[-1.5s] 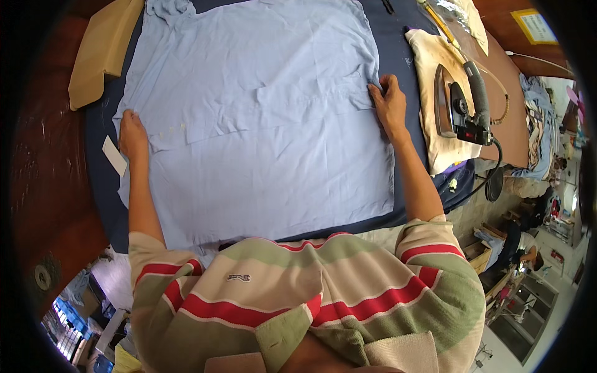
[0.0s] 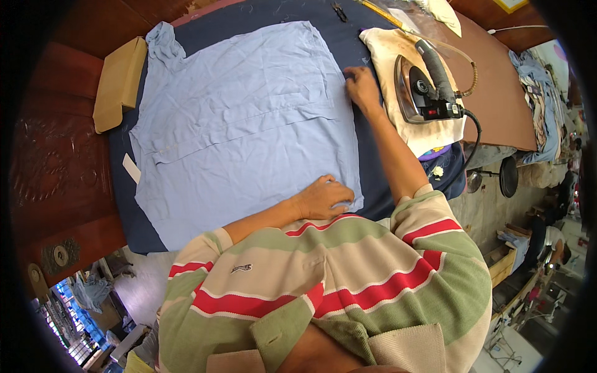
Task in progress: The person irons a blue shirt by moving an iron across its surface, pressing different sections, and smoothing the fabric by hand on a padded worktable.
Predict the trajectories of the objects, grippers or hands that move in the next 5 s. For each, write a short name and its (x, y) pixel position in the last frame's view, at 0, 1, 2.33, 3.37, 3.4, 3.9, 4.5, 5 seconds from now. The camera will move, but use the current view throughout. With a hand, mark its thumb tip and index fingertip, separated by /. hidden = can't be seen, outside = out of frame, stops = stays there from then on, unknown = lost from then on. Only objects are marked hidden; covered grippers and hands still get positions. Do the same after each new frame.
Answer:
light blue shirt: (247, 131) (230, 126) (223, 135) (227, 141) (228, 140) (230, 134) (220, 143) (213, 148)
steam iron: (424, 89) (335, 78) (303, 90) (359, 167) (358, 164) (342, 136) (299, 103) (359, 83)
left hand: (344, 211)/(349, 203) (260, 84)/(260, 78) (265, 90)/(262, 83) (269, 88)/(269, 80) (269, 88)/(269, 80) (267, 88)/(268, 80) (264, 88)/(264, 78) (328, 78)/(327, 62)
right hand: (350, 79)/(346, 70) (325, 57)/(336, 41) (302, 72)/(325, 67) (369, 136)/(389, 140) (369, 135)/(390, 140) (353, 109)/(376, 114) (325, 73)/(342, 64) (385, 45)/(398, 41)

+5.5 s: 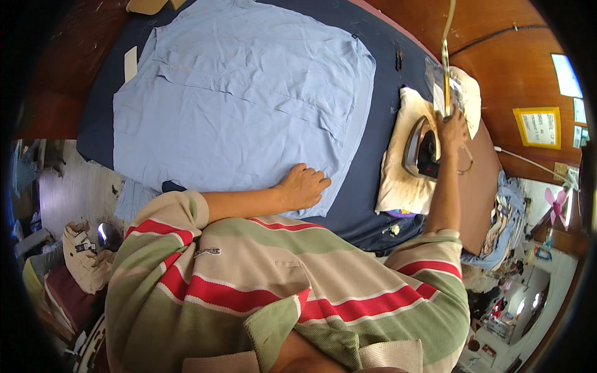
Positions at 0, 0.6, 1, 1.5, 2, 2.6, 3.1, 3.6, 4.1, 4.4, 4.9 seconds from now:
light blue shirt: (244, 103) (236, 107) (259, 111) (258, 115) (260, 123) (241, 111) (157, 129) stops
steam iron: (427, 147) (442, 162) (442, 162) (442, 162) (442, 162) (442, 162) (422, 145) (433, 154) (240, 159) (92, 153) (84, 128)
white card strip: (131, 63) (131, 63) (131, 63) (131, 63) (131, 63) (131, 63) (131, 63) (131, 63) (152, 44) (133, 53) hidden
left hand: (318, 195)/(324, 184) (297, 188)/(306, 173) (307, 210)/(310, 206) (310, 223)/(314, 218) (320, 235)/(319, 227) (324, 231)/(331, 223) (401, 365)/(415, 362) (198, 128)/(199, 102) (155, 63)/(149, 49) (113, 57)/(108, 45) (127, 135)/(128, 137)
right hand: (439, 111)/(456, 108) (362, 46)/(368, 46) (377, 51)/(383, 48) (376, 57)/(380, 60) (379, 65)/(384, 63) (327, 107)/(341, 88) (434, 112)/(456, 103) (444, 133)/(453, 131) (302, 132)/(313, 112) (173, 111)/(181, 92) (111, 91)/(128, 73)

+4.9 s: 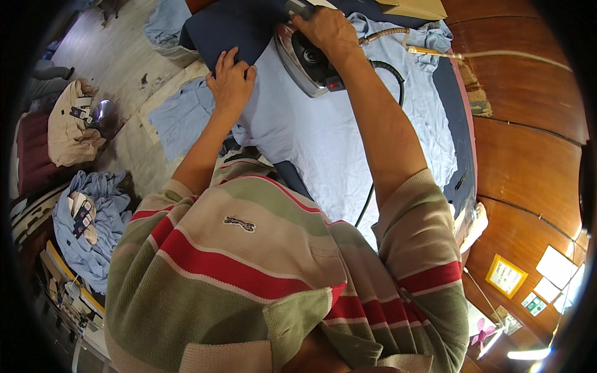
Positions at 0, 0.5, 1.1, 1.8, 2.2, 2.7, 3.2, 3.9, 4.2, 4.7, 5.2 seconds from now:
steam iron: (306, 56) (295, 72) (338, 209) (330, 220) (383, 233) (369, 122) (332, 40) (321, 14) (316, 11) (305, 34) (311, 112)
left hand: (253, 69)/(246, 69) (248, 68)/(243, 69) (276, 127)/(271, 112) (261, 142)/(260, 139) (271, 135)/(268, 130) (298, 33)/(291, 17) (294, 27)/(289, 24) (285, 25)/(284, 15) (286, 23)/(284, 13) (256, 72)/(249, 72) (254, 62)/(248, 63)
right hand: (292, 20)/(313, 21) (280, 30)/(299, 29) (321, 165)/(343, 163) (307, 176)/(327, 169) (370, 143)/(384, 148) (348, 66)/(365, 70) (331, 38)/(350, 45) (319, 13)/(338, 21) (321, 21)/(340, 27) (295, 22)/(316, 21) (294, 73)/(317, 68)

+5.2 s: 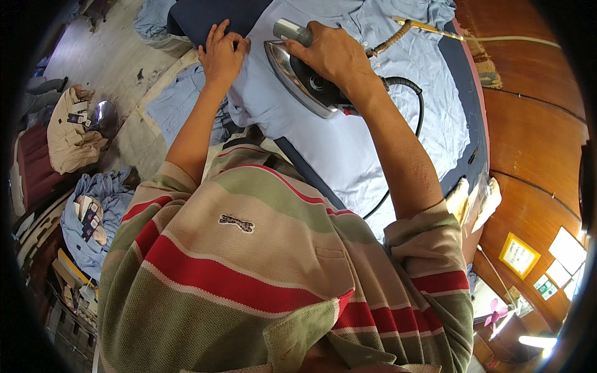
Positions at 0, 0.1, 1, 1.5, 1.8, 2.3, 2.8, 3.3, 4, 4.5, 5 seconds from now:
steam iron: (305, 75) (307, 82) (399, 151) (413, 209) (407, 204) (384, 248) (402, 229) (386, 181) (368, 199) (392, 197) (386, 239)
left hand: (246, 40)/(240, 41) (245, 39)/(240, 41) (365, 201)/(372, 196) (355, 241)/(370, 238) (352, 245)/(365, 245) (384, 216)/(390, 218) (418, 183)/(427, 184) (352, 111)/(360, 102) (334, 104)/(342, 94) (346, 180)/(362, 161) (344, 176)/(361, 157)
right hand: (288, 43)/(313, 37) (292, 51)/(316, 45) (407, 127)/(415, 123) (429, 193)/(435, 192) (429, 183)/(430, 188) (406, 235)/(406, 241) (425, 217)/(423, 222) (388, 166)/(397, 158) (350, 202)/(360, 188) (402, 181)/(409, 185) (397, 235)/(403, 234)

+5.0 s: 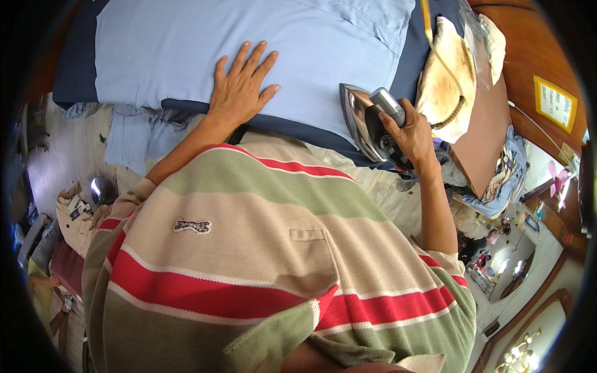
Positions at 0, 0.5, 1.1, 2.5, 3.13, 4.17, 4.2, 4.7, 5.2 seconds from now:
steam iron: (373, 126) (380, 104) (391, 54) outside outside outside outside outside outside
left hand: (273, 84)/(274, 53) (268, 85)/(270, 53) (221, 20)/outside outside outside outside outside outside outside
right hand: (381, 114)/(395, 111) (395, 72)/(401, 73) (392, 27)/(404, 31) outside outside outside outside outside outside

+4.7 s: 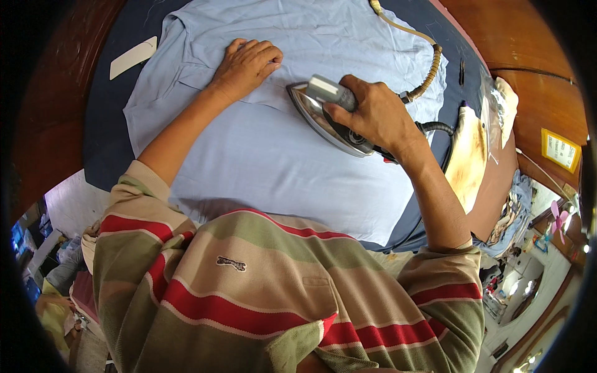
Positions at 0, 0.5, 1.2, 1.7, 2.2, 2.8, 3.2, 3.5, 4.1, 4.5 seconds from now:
light blue shirt: (280, 117) (280, 117) (280, 117) (280, 117) (280, 117) (280, 117) (280, 117) (280, 117) (317, 98) (320, 95)
steam iron: (334, 117) (339, 119) (305, 103) (302, 98) (328, 140) (454, 209) (471, 189) (476, 189) stops
left hand: (276, 66)/(276, 59) (228, 61)/(240, 35) (235, 61)/(240, 34) (229, 62)/(235, 35) (221, 56)/(230, 30) (216, 50)/(227, 27) (354, 129)/(368, 109) (355, 127)/(366, 104) outside outside
right hand: (330, 108)/(344, 95) (335, 105)/(351, 100) (296, 87)/(316, 78) (287, 79)/(307, 71) (303, 132)/(316, 109) (460, 190)/(471, 180) (473, 154)/(485, 152) (403, 142)/(414, 125) (446, 65)/(448, 63) (441, 60)/(445, 60)

